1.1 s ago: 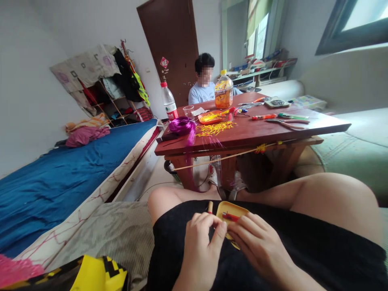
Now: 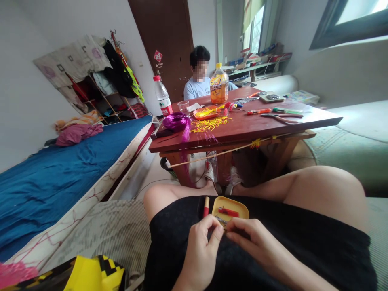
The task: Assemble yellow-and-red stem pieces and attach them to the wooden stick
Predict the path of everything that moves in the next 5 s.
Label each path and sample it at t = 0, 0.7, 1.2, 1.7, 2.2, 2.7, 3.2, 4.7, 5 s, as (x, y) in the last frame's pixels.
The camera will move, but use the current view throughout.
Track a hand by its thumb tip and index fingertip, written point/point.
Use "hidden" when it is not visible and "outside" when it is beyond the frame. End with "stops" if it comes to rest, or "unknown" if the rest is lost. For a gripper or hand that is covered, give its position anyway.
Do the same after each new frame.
green-handled needle tool: hidden (232, 237) (233, 239) (232, 239) (233, 240) (228, 225) (229, 226) (246, 221) (241, 228)
left hand: (223, 225)/(223, 238) (220, 227)/(224, 241) (228, 228)/(229, 243) (231, 228)/(231, 242) (229, 227)/(230, 242) (229, 226)/(229, 239) (224, 227)/(228, 239) (227, 220)/(233, 231) (230, 223)/(233, 233)
right hand: (225, 231)/(228, 242) (230, 232)/(237, 246) (231, 232)/(229, 235) (232, 234)/(229, 238) (232, 233)/(228, 238) (232, 238)/(229, 243) (230, 241)/(231, 249) (230, 218)/(230, 224) (232, 223)/(228, 228)

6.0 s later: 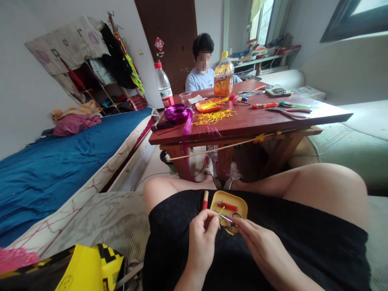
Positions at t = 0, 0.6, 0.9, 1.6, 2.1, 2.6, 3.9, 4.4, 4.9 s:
red tube with gold cap: (205, 201) (205, 201) (204, 193) (224, 216) (222, 238) hidden (232, 253) (186, 206) (195, 202)
green-handled needle tool: (229, 221) (260, 213) (264, 206) hidden hidden hidden hidden (299, 206) (259, 188)
yellow-and-red stem piece: (221, 212) (245, 204) (253, 199) (249, 230) (243, 235) (234, 261) hidden (281, 206) (248, 202)
left hand: (218, 215)/(222, 221) (196, 196)/(197, 194) (205, 188)/(202, 186) (251, 247)/(239, 223) (225, 227)/(237, 248) (257, 287)/outside (257, 272)/(241, 243) (182, 194)/(194, 193) (211, 193)/(206, 190)
right hand: (239, 228)/(226, 222) (253, 197)/(247, 200) (260, 193)/(254, 195) (252, 228)/(265, 244) (244, 238)/(258, 257) (234, 262)/(249, 268) (275, 213)/(281, 231) (290, 186)/(295, 201) (253, 185)/(256, 196)

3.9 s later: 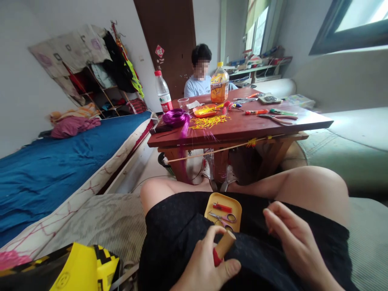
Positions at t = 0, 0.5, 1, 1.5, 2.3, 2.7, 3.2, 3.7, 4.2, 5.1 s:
red tube with gold cap: (222, 247) (182, 205) (191, 202) (199, 199) stops
pink-handled scissors: (223, 221) (223, 221) (223, 221) (223, 221) (223, 222) (226, 224) (244, 217) (242, 221) (235, 210) (239, 208)
green-handled needle tool: hidden (282, 204) (248, 188) (234, 196) (226, 225) stops
yellow-and-red stem piece: hidden (268, 205) (238, 201) (230, 209) (204, 207) (207, 207) (207, 208) (212, 210) (222, 217) (224, 218)
left hand: (244, 264)/(233, 241) (178, 195)/(190, 194) (207, 195)/(203, 192) (234, 214)/(235, 218) (198, 198)/(197, 206) (203, 200)/(204, 208) (205, 204)/(202, 217) (211, 207)/(206, 221) (221, 213)/(214, 228) (221, 212)/(219, 226)
right hand: (261, 210)/(267, 227) (275, 186)/(280, 200) (243, 185)/(246, 196) (230, 192)/(234, 202) (221, 220)/(225, 221) (226, 221)/(227, 221) (255, 220)/(249, 217) (231, 225)/(231, 222) (225, 212)/(231, 207) (226, 212)/(231, 208)

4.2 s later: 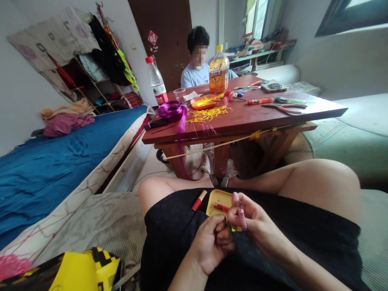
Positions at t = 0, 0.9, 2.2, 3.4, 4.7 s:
pink-handled scissors: (240, 212) (244, 209) (246, 210) (247, 212) (237, 233)
left hand: (225, 216)/(217, 230) (224, 213)/(222, 229) (225, 214)/(223, 227) (223, 213)/(221, 226) (221, 209)/(219, 221)
right hand: (229, 216)/(235, 208) (230, 215)/(235, 208) (232, 212)/(238, 206) (233, 218)/(237, 208) (230, 244)/(231, 248)

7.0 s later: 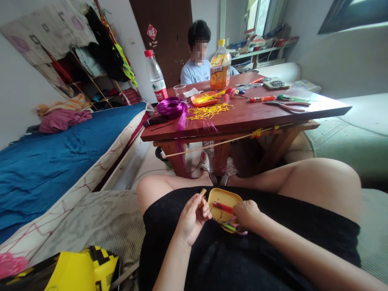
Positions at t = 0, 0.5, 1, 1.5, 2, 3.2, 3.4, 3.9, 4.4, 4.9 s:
red lighter: (224, 207) (221, 210) (234, 202) (236, 211) (235, 206) (228, 217) (229, 216) stops
yellow-and-red stem piece: (203, 203) (203, 203) (204, 204) (217, 211) (217, 212) stops
left hand: (203, 195)/(203, 204) (204, 196)/(204, 206) (205, 198)/(203, 211) (217, 207)/(220, 212) (218, 206)/(216, 219) (220, 209)/(218, 222) stops

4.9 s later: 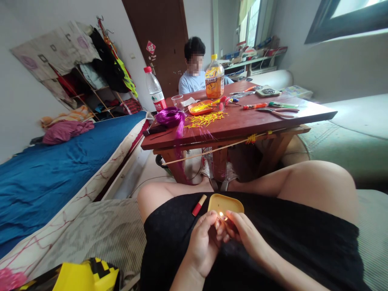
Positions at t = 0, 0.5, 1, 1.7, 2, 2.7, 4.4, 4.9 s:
red lighter: (226, 218) (239, 202) (226, 220) (227, 224) stops
yellow-and-red stem piece: (219, 217) (219, 226) (215, 214) (216, 222) (225, 221) (228, 215) (184, 188) hidden
left hand: (218, 214)/(217, 228) (214, 219)/(216, 236) (207, 214)/(211, 223) (214, 210)/(223, 222) (228, 218)/(225, 227) (225, 217)/(222, 227) (184, 181)/(186, 188) unknown
right hand: (222, 208)/(231, 236) (233, 199)/(234, 216) (229, 208)/(221, 208) (228, 212)/(229, 223) (226, 218)/(229, 228) (224, 217)/(227, 222) (219, 210)/(220, 218) (220, 214)/(221, 219)

